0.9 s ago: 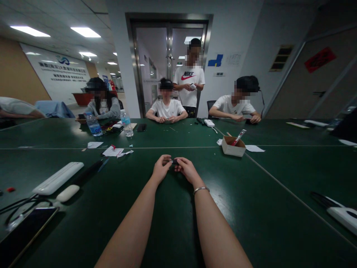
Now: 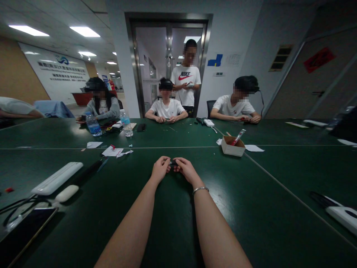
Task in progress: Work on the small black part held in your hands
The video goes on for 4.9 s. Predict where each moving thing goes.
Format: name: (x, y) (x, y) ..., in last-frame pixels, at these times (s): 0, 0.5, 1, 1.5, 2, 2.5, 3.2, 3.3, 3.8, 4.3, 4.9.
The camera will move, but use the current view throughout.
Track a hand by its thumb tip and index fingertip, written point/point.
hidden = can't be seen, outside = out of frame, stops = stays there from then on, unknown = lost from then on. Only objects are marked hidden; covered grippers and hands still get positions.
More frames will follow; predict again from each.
small black part: (173, 163) (174, 162) (175, 163) (175, 162) (174, 163) (174, 162) (174, 162) (174, 161) (180, 158) (173, 161) (173, 162)
left hand: (170, 160)/(171, 160) (170, 160)/(171, 160) (172, 162)/(171, 158) (172, 162)/(171, 157) (169, 159)/(168, 155) (170, 159)/(170, 156) (170, 159)/(169, 167) (170, 158)/(169, 167) (163, 155)/(165, 164) (167, 157)/(167, 166) (168, 157)/(168, 167)
right hand: (175, 160)/(173, 160) (175, 160)/(173, 160) (176, 160)/(174, 159) (175, 160)/(174, 159) (175, 160)/(174, 159) (175, 160)/(174, 159) (176, 159)/(174, 160) (176, 159)/(173, 159) (181, 157)/(179, 155) (174, 160)/(173, 158) (174, 162)/(172, 159)

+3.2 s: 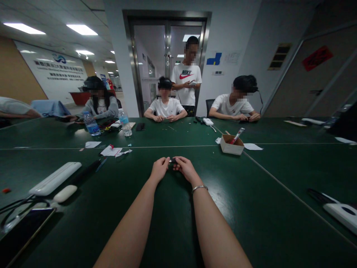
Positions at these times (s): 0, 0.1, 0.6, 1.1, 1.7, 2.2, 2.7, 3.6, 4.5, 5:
left hand: (169, 158)/(168, 166) (169, 158)/(168, 166) (162, 155)/(164, 164) (166, 156)/(166, 166) (167, 156)/(167, 166) (166, 156)/(166, 167) (167, 157)/(168, 165) (170, 161)/(172, 158) (166, 156)/(167, 164) (169, 159)/(170, 161)

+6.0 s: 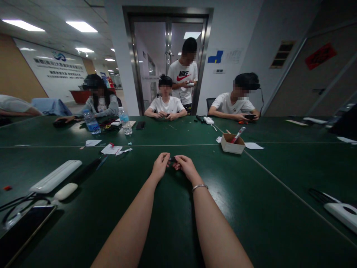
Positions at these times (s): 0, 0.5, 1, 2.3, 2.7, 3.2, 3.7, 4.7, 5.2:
left hand: (169, 157)/(170, 154) (169, 159)/(171, 155) (168, 159)/(170, 155) (170, 158)/(170, 160) (170, 159)/(170, 154) (167, 158)/(168, 153) (169, 156)/(169, 161) (171, 158)/(171, 158) (170, 159)/(171, 156)

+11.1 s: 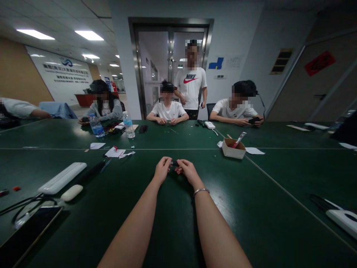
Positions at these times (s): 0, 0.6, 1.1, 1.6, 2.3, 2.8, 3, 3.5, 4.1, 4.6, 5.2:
left hand: (171, 160)/(172, 160) (171, 161)/(172, 159) (169, 160)/(172, 161) (169, 162)/(170, 157) (169, 162)/(172, 159) (171, 161)/(172, 158) (170, 163)/(171, 158) (173, 163)/(173, 160) (171, 160)/(171, 161) (171, 161)/(171, 165) (171, 160)/(169, 170)

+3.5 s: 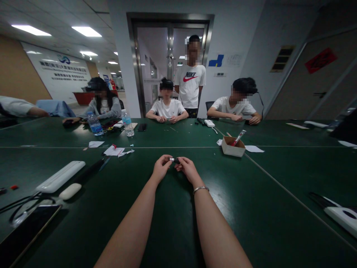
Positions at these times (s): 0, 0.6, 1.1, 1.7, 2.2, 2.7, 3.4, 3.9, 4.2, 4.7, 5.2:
left hand: (172, 161)/(172, 158) (171, 158)/(170, 159) (170, 159)/(170, 163) (170, 158)/(168, 168) (166, 158)/(167, 167) (168, 156)/(170, 168) (173, 160)/(173, 160) (171, 159)/(171, 165) (171, 158)/(171, 166) (171, 159)/(171, 157) (169, 159)/(172, 158)
right hand: (178, 157)/(176, 160) (177, 158)/(176, 158) (176, 159)/(175, 159) (175, 161)/(174, 160) (174, 165)/(174, 159) (175, 159)/(174, 161) (178, 157)/(177, 161) (176, 159)/(175, 160) stops

